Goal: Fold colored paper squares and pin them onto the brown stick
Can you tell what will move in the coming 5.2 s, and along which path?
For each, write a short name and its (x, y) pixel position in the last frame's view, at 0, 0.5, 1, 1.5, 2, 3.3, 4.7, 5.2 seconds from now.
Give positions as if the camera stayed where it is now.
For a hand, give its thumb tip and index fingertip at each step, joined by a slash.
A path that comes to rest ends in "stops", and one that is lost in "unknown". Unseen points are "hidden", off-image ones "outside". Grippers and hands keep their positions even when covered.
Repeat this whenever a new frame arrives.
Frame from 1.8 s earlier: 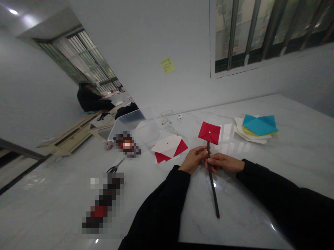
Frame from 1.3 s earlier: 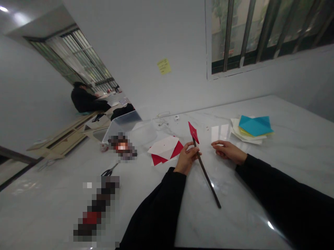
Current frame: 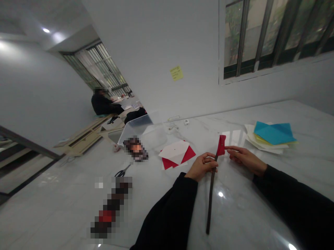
red paper square: (221, 145) (218, 141) (216, 140) (218, 140) (216, 139) (215, 144) (218, 156) (217, 156)
brown stick: (212, 190) (210, 188) (211, 186) (210, 187) (210, 185) (217, 196) (220, 207) (216, 208)
small white pin: (216, 140) (218, 141) (217, 140) (219, 140) (217, 139) (215, 144) (218, 156) (217, 156)
left hand: (218, 165)/(215, 158) (215, 159)/(214, 155) (214, 158)/(212, 154) (215, 159)/(213, 154) (213, 157)/(211, 153) (209, 151)/(210, 150) (217, 157)/(219, 153) (218, 157)/(219, 154)
right hand: (227, 150)/(223, 149) (228, 145)/(226, 142) (228, 164)/(237, 176) (232, 144)/(231, 142) (232, 144)/(233, 150) (213, 176)/(219, 183) (219, 158)/(216, 156) (219, 158)/(215, 156)

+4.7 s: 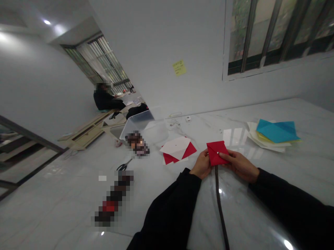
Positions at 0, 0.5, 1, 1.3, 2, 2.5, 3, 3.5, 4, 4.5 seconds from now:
brown stick: (219, 201) (215, 202) (212, 203) (209, 202) (203, 193) stops
left hand: (218, 153)/(220, 150) (218, 153)/(219, 150) (218, 154)/(220, 151) (217, 153)/(220, 150) (202, 143)/(202, 144) (220, 152)/(219, 151) (220, 153)/(219, 152) (221, 153)/(219, 149) stops
right hand: (219, 154)/(217, 152) (219, 154)/(216, 152) (220, 154)/(216, 152) (220, 154)/(216, 153) (222, 151)/(220, 149) (220, 153)/(218, 152) (223, 153)/(227, 138) (223, 153)/(221, 150) (222, 154)/(220, 151) (222, 154)/(222, 155)

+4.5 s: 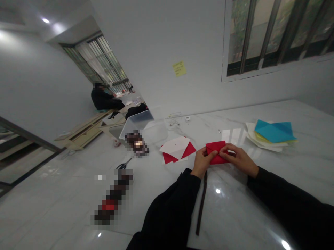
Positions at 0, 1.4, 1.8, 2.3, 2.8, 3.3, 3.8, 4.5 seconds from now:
red paper square: (217, 152) (216, 151) (201, 145) (202, 141) (198, 142) (199, 143) (200, 143) (211, 148)
left hand: (218, 151)/(217, 148) (215, 150)/(214, 147) (194, 141)/(197, 143) (202, 145)/(197, 143) (200, 146)/(197, 144) (202, 148)/(198, 143) (203, 148)/(197, 142) (210, 149)/(209, 144)
right hand: (221, 153)/(221, 154) (224, 150)/(222, 152) (227, 153)/(228, 154) (223, 154)/(221, 149) (224, 151)/(222, 151) (225, 148)/(222, 149) (226, 140)/(223, 138) (213, 152)/(220, 134)

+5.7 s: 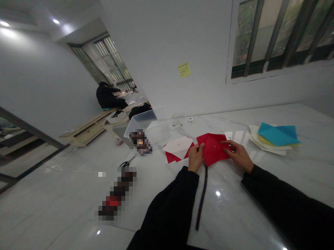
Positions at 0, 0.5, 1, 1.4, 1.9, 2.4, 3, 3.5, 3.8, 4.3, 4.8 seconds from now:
red paper square: (213, 148) (217, 143) (216, 143) (215, 143) (213, 149) (176, 131) (177, 143) stops
brown stick: (205, 187) (205, 187) (205, 187) (205, 187) (205, 187) (205, 187) (205, 187) (205, 187) (205, 187) (212, 191) (229, 193)
left hand: (204, 143)/(203, 152) (208, 150)/(205, 146) (207, 148)/(205, 140) (206, 148)/(202, 137) (205, 147)/(197, 135) (174, 137)/(169, 128) (188, 147)/(185, 140) (190, 148)/(185, 141) (192, 143)/(189, 134) (222, 161)/(226, 156) (228, 153)/(232, 151)
right hand: (224, 148)/(221, 144) (225, 147)/(224, 138) (228, 144)/(226, 139) (228, 144)/(226, 139) (225, 147)/(222, 142) (225, 147)/(222, 142) (223, 149)/(220, 144) (268, 133)/(266, 128) unknown

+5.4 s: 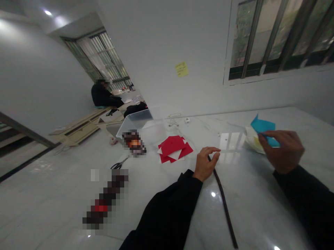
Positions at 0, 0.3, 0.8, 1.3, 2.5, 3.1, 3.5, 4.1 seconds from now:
blue paper square: (265, 129) (221, 147) (219, 153) (222, 149) (223, 156) (223, 161) (225, 161) (228, 156)
left hand: (219, 153)/(222, 152) (214, 149)/(216, 145) (214, 149)/(212, 145) (215, 151)/(212, 146) (218, 154)/(216, 158) (220, 157)/(216, 161) (219, 156)/(218, 158) (215, 161)/(222, 153)
right hand: (260, 137)/(263, 136) (219, 163)/(216, 161) (226, 150)/(226, 146) (228, 150)/(228, 147) (227, 155)/(222, 156) (224, 160)/(223, 164) (224, 158)/(225, 163) (227, 154)/(225, 157)

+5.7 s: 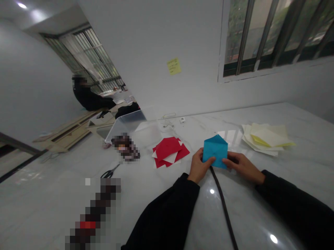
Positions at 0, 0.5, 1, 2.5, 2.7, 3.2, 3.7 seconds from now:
blue paper square: (216, 151) (220, 151) (221, 151) (221, 155) (221, 155) (222, 156) (222, 158)
left hand: (217, 158)/(212, 151) (216, 155)/(209, 145) (217, 154)/(210, 144) (219, 156)/(217, 156) (219, 156)/(218, 156) (219, 157)/(218, 157) (220, 158)/(220, 159)
right hand: (223, 160)/(222, 163) (223, 159)/(230, 165) (236, 146)/(225, 155) (226, 153)/(220, 154) (225, 154)/(220, 155) (224, 156)/(220, 156) (223, 158)/(220, 157)

